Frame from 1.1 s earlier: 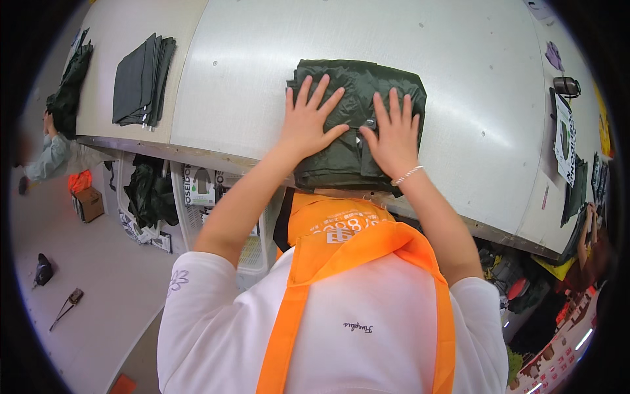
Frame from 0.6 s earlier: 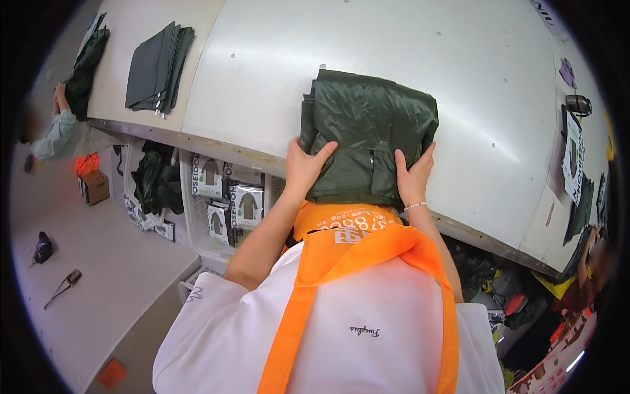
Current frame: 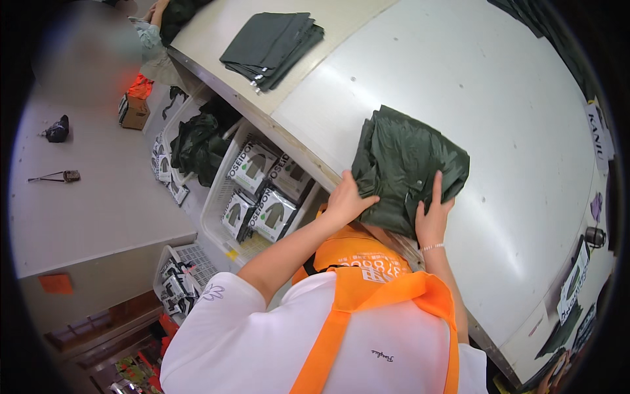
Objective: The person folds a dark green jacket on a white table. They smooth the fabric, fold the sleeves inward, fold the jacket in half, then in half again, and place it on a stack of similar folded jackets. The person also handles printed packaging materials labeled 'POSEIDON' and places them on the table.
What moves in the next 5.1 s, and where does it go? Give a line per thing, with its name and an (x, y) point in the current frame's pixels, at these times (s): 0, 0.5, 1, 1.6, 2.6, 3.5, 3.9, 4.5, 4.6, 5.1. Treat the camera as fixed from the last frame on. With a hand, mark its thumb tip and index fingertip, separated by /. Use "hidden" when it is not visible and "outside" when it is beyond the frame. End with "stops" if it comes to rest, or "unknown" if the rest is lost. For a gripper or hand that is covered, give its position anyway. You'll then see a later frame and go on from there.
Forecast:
folded dark green jacket: (406, 169) (359, 99) (349, 105) (440, 203) (402, 144) (391, 194) (396, 185) (382, 146) (383, 150) (388, 167)
dark green storage pouch: (264, 43) (264, 43) (267, 41) (383, 103) (426, 92) (430, 105) (451, 122) (423, 111) (423, 115) (436, 130)
left hand: (375, 199)/(350, 178) (366, 158)/(365, 149) (306, 61)/(307, 47) (383, 134)/(387, 125) (366, 109)/(360, 116) (402, 168)/(416, 163) (382, 144)/(405, 112) (378, 165)/(385, 156) (380, 167)/(387, 160) (386, 187)/(393, 181)
right hand: (421, 202)/(442, 175) (352, 132)/(379, 108) (353, 143)/(365, 114) (416, 223)/(439, 212) (398, 165)/(412, 162) (409, 166)/(418, 157) (420, 152)/(438, 144) (423, 144)/(421, 148) (421, 156)/(419, 158) (404, 139)/(410, 141)

